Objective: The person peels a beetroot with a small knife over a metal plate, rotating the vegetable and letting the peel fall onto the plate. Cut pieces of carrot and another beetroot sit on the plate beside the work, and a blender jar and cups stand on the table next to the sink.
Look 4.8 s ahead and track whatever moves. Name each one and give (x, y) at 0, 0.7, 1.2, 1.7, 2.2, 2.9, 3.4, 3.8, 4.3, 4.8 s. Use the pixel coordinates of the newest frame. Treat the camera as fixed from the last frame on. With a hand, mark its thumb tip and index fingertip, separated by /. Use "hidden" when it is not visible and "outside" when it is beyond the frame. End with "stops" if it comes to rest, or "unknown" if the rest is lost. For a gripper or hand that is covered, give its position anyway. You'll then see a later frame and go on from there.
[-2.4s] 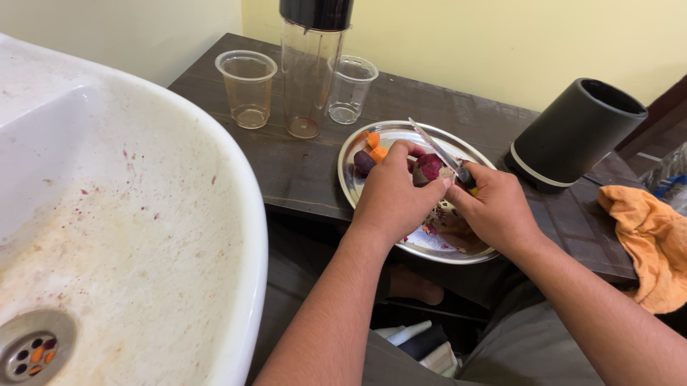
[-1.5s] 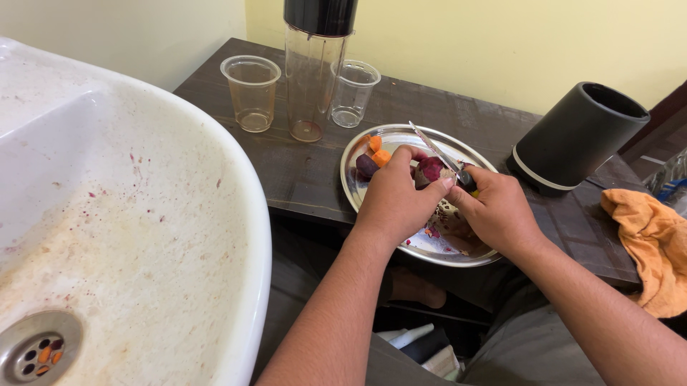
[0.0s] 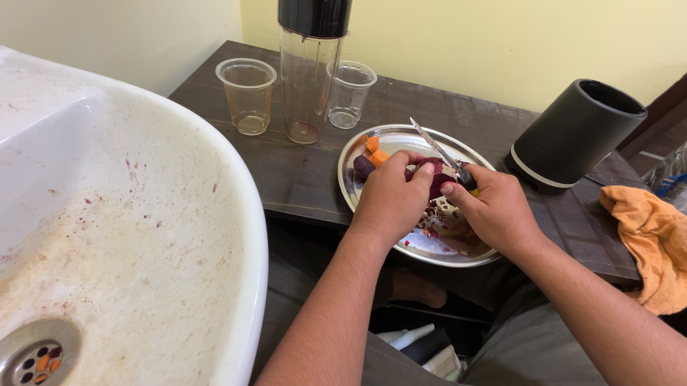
small knife with black and yellow handle: (448, 158) (448, 163) (443, 166) stops
right hand: (442, 187)/(449, 175) (443, 187)/(450, 179) (440, 189)/(455, 195) (441, 188)/(453, 196) (439, 190)/(454, 201) (440, 193)/(457, 205) (441, 190)/(459, 209) (440, 189)/(460, 206) (455, 175)/(465, 203) (452, 177)/(463, 205)

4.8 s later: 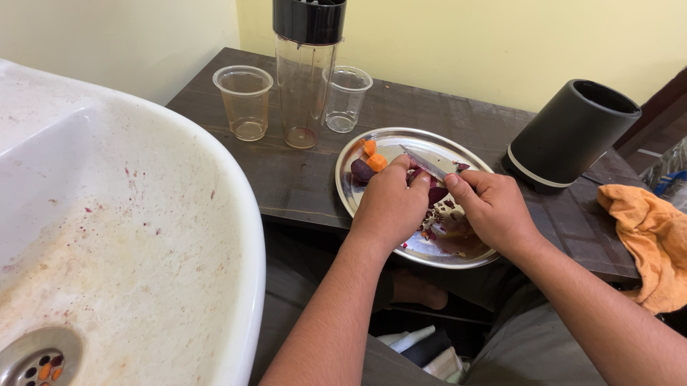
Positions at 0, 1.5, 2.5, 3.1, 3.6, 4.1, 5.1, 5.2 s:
partly peeled beetroot: (430, 184) (419, 175) (421, 177) (410, 166) (410, 169) (424, 182) (416, 170) (416, 169)
small knife with black and yellow handle: (438, 173) (438, 170) (442, 169) (443, 168) (443, 168) (440, 165) (449, 159) (450, 156)
left hand: (423, 175)/(418, 170) (419, 172)/(407, 157) (417, 170)/(414, 164) (410, 169)/(402, 153) (413, 171)/(405, 155) (414, 167)/(415, 167) (416, 169)/(412, 155) (418, 170)/(413, 154)
right hand: (448, 178)/(460, 206) (442, 181)/(452, 192) (443, 182)/(451, 189) (445, 180)/(454, 191) (445, 181)/(452, 191) (444, 180)/(451, 190) (444, 181)/(459, 187) (442, 186)/(457, 183)

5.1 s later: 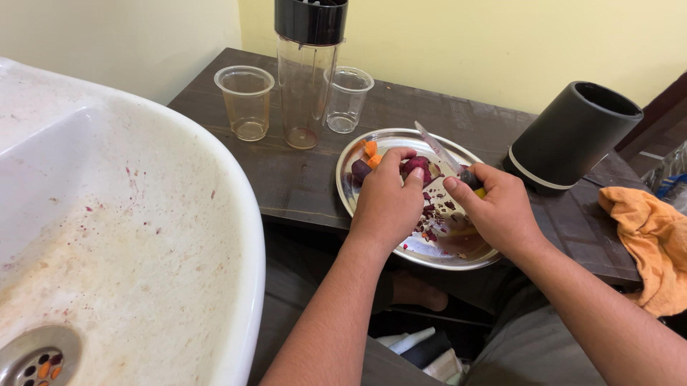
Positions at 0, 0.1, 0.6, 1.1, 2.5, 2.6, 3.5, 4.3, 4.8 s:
partly peeled beetroot: (418, 172) (418, 170) (430, 177) (432, 183) (422, 179) (418, 174) (420, 164) (441, 176) (442, 175)
small knife with black and yellow handle: (451, 161) (452, 157) (451, 159) (453, 163) (444, 177) (442, 176) (450, 144) (457, 148) (455, 148)
left hand: (418, 170)/(414, 156) (420, 171)/(415, 155) (427, 177)/(434, 159) (445, 182)/(439, 165) (431, 183)/(433, 161) (426, 176)/(422, 158) (419, 155)/(424, 144) (446, 171)/(438, 160) (443, 175)/(438, 155)
right hand: (446, 182)/(461, 189) (443, 187)/(459, 185) (437, 196)/(460, 188) (440, 201)/(459, 185) (438, 195)/(457, 204) (439, 199)/(456, 206) (451, 166)/(455, 172) (443, 181)/(455, 174) (440, 189)/(453, 173)

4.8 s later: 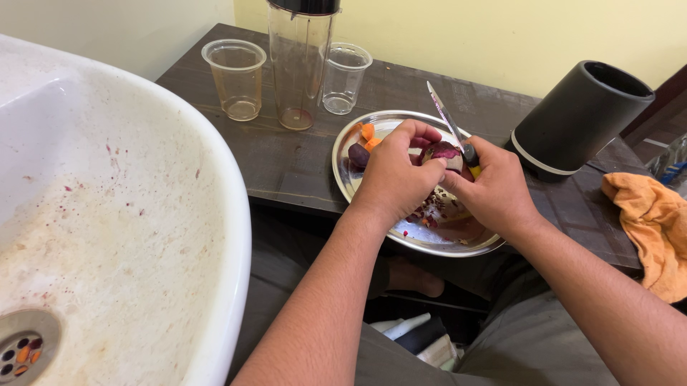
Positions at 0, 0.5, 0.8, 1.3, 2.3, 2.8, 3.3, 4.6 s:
partly peeled beetroot: (441, 159) (424, 150) (429, 154) (430, 157) (434, 160) (435, 153) stops
small knife with black and yellow handle: (455, 131) (450, 132) (449, 136) (450, 134) (449, 131) (450, 133) (449, 134) (446, 142)
left hand: (443, 159)/(438, 137) (433, 161)/(424, 129) (438, 159)/(424, 137) (437, 162)/(432, 124) (433, 160)/(435, 123) (432, 155)/(434, 126) (434, 157)/(425, 122) (431, 152)/(423, 124)
right hand: (438, 174)/(453, 158) (431, 178)/(460, 162) (430, 181)/(462, 164) (429, 187)/(458, 162) (428, 183)/(456, 161) (435, 170)/(457, 161) (433, 173)/(457, 160) (442, 169)/(459, 172)

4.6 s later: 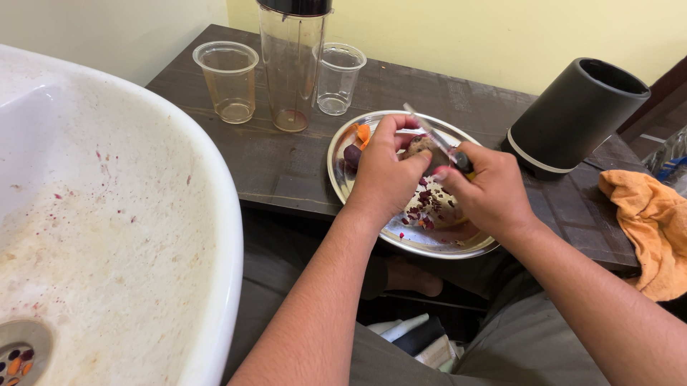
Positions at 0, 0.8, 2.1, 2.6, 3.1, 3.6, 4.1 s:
small knife with black and yellow handle: (442, 145) (445, 139) (443, 142) (444, 140) (442, 143) (449, 134) (452, 133)
right hand: (439, 172)/(456, 174) (431, 175)/(453, 170) (432, 174)/(450, 169) (430, 175)/(454, 171) (433, 174)/(447, 168) (462, 141)/(460, 175) (439, 167)/(452, 166)

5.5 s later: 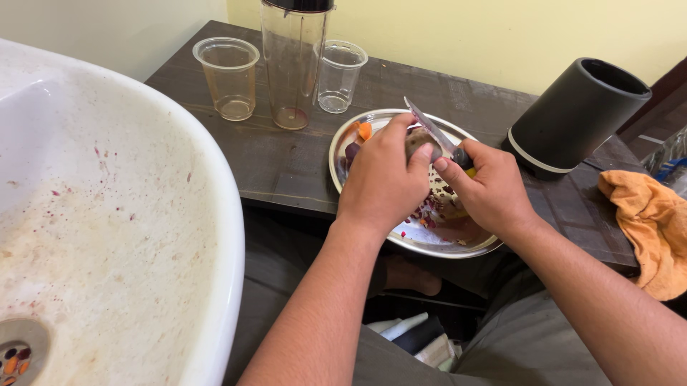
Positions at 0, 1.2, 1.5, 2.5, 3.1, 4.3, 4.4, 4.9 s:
left hand: (426, 146)/(412, 117) (436, 154)/(418, 132) (437, 156)/(416, 129) (441, 155)/(415, 132) (441, 155)/(414, 131) (435, 158)/(426, 129) stops
right hand: (435, 162)/(453, 169) (431, 166)/(453, 167) (430, 170)/(453, 163) (428, 174)/(454, 165) (427, 174)/(456, 167) (441, 160)/(456, 163) stops

